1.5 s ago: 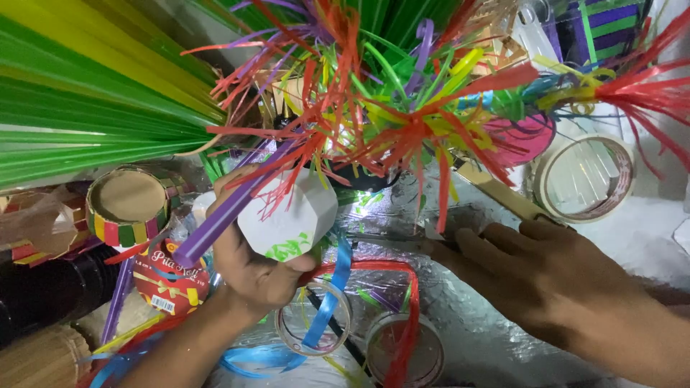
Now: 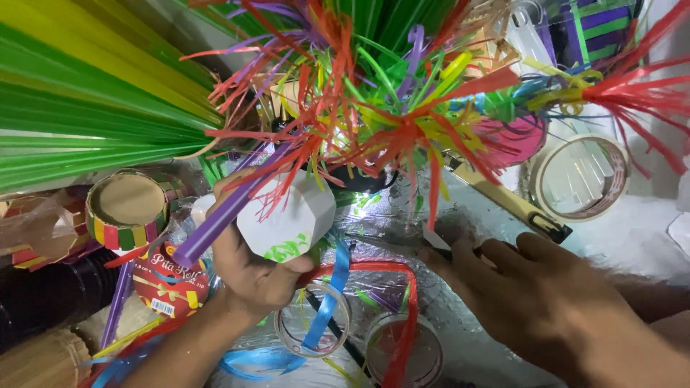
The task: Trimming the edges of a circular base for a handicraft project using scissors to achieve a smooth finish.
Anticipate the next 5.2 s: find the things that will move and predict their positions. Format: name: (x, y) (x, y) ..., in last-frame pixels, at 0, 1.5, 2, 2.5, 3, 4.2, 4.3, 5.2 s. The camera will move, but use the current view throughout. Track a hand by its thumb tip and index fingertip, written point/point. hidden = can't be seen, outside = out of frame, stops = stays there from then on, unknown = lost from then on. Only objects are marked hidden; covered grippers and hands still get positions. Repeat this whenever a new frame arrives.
black-handled scissors: (429, 249) (450, 233) (467, 225) (462, 226) (438, 240) (422, 247) (420, 245) (409, 237)
white octagonal base with green bits: (286, 213) (388, 283) stops
small green straw piece: hidden hidden hidden hidden (321, 225) (335, 243) (335, 243) (328, 230)
left hand: (302, 267)/(256, 180) (384, 338)/(390, 248) (343, 217)/(341, 235) (357, 211)/(341, 233) (348, 225)/(355, 220) (363, 241)/(370, 232) (363, 242)/(370, 231) (357, 224)/(353, 232)
right hand: (488, 270)/(426, 249) (488, 264)/(475, 225) (488, 260)/(498, 220) (465, 267)/(491, 221) (459, 287)/(458, 228) (449, 284)/(436, 232) (449, 283)/(436, 231) (445, 266)/(426, 227)

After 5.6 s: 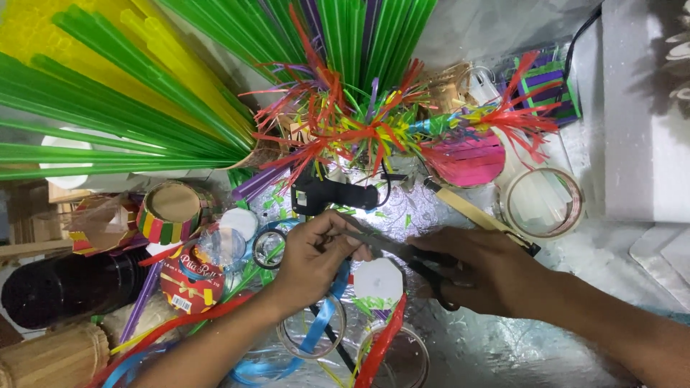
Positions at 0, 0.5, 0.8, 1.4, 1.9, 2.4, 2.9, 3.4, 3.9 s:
left hand: (357, 234)/(361, 243) (362, 237)/(370, 237) (367, 239)/(371, 241) (366, 238)/(366, 245) (366, 241)/(371, 244) (364, 243)/(366, 243) (365, 242)/(368, 243) (367, 247)/(370, 245) (360, 241)/(368, 240)
right hand: (428, 290)/(416, 243) (438, 283)/(418, 239) (440, 288)/(418, 242) (440, 286)/(418, 242) (431, 300)/(421, 242) (435, 295)/(423, 243) (438, 299)/(425, 245) (436, 302)/(423, 247) (431, 305)/(421, 244)

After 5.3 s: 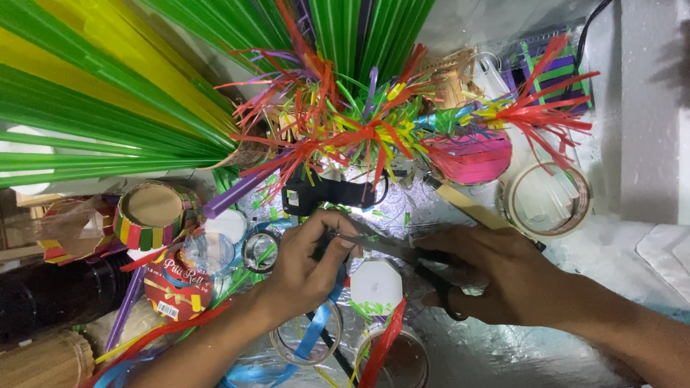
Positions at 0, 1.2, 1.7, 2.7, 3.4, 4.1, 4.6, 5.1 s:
black-handled scissors: (410, 255) (407, 253) (416, 238) (424, 226) (418, 235) (416, 234) (430, 220) (438, 211)
white octagonal base with green bits: (376, 287) (376, 287) (376, 287) (376, 287) (380, 293) (378, 288) (374, 277) (381, 247)
small green straw piece: (326, 242) (322, 244) (310, 253) hidden hidden hidden hidden hidden
left hand: (347, 240)/(355, 235) (349, 230)/(357, 235) (349, 239)/(340, 236) (379, 287)/(382, 288) (387, 306)/(379, 301) (375, 282)/(383, 282) (388, 303)/(390, 256) (396, 278)/(385, 251)
right hand: (435, 299)/(421, 245) (435, 286)/(415, 242) (446, 261)/(432, 228) (457, 253)/(444, 222) (450, 251)/(434, 228) (449, 256)/(432, 226) (457, 244)/(454, 215) (470, 234)/(452, 196)

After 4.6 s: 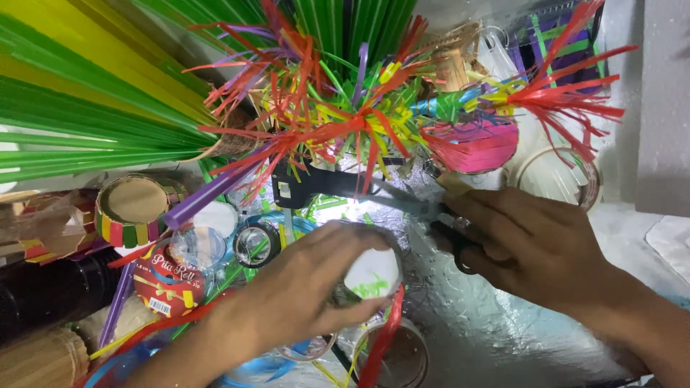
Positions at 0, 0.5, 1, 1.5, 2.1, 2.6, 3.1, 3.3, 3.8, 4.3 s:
white octagonal base with green bits: (371, 273) (379, 240) (378, 239) (380, 237) stops
left hand: (385, 301)/(387, 251) (394, 273)/(381, 246) (393, 269)/(380, 248) (394, 272)/(380, 243) (388, 264)/(384, 249) (383, 260)/(393, 247) (388, 262)/(384, 250) (385, 258)/(386, 253) (387, 267)/(388, 236) (384, 266)/(389, 244)
right hand: (458, 236)/(455, 206) (471, 225)/(453, 187) (467, 231)/(455, 187) (472, 224)/(455, 190) (469, 227)/(458, 194) (464, 232)/(457, 197) stops

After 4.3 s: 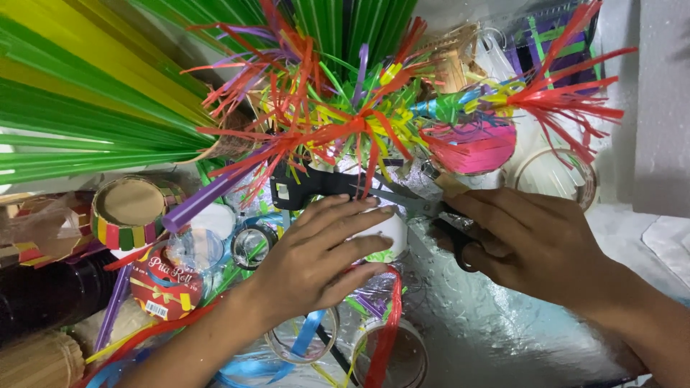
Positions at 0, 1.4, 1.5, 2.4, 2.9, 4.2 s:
left hand: (383, 267)/(387, 245) (377, 261)/(389, 250) (377, 263)/(389, 250) (370, 249)/(394, 250) (380, 261)/(384, 237) (390, 273)/(386, 270)

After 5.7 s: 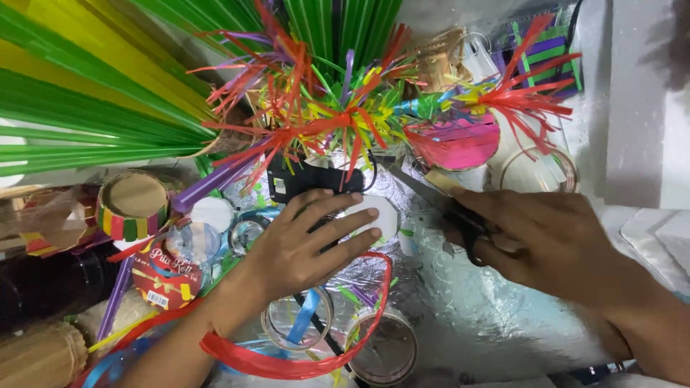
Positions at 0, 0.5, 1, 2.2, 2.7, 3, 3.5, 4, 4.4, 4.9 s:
black-handled scissors: (447, 206) (496, 265) (490, 262) (448, 239) (442, 230) (412, 240) (401, 247) (401, 245) (401, 254) (400, 254)
white octagonal base with green bits: (372, 221) (362, 224) (349, 225) (346, 235) stops
left hand: (366, 241)/(377, 233) (369, 250)/(366, 214) (361, 249)/(354, 204) (353, 219)/(350, 208) (339, 217)/(343, 204) (350, 216)/(339, 206) (335, 221)/(331, 225) (349, 226)/(326, 222) (348, 234)/(310, 232) (351, 236)/(305, 236)
right hand: (472, 233)/(462, 199) (555, 311)/(509, 255) (545, 305)/(503, 256) (494, 263)/(460, 232) (483, 258)/(454, 222) (432, 285)/(427, 231) (414, 291)/(409, 236) (415, 294)/(409, 236) (418, 308)/(409, 242) (421, 310)/(407, 243)

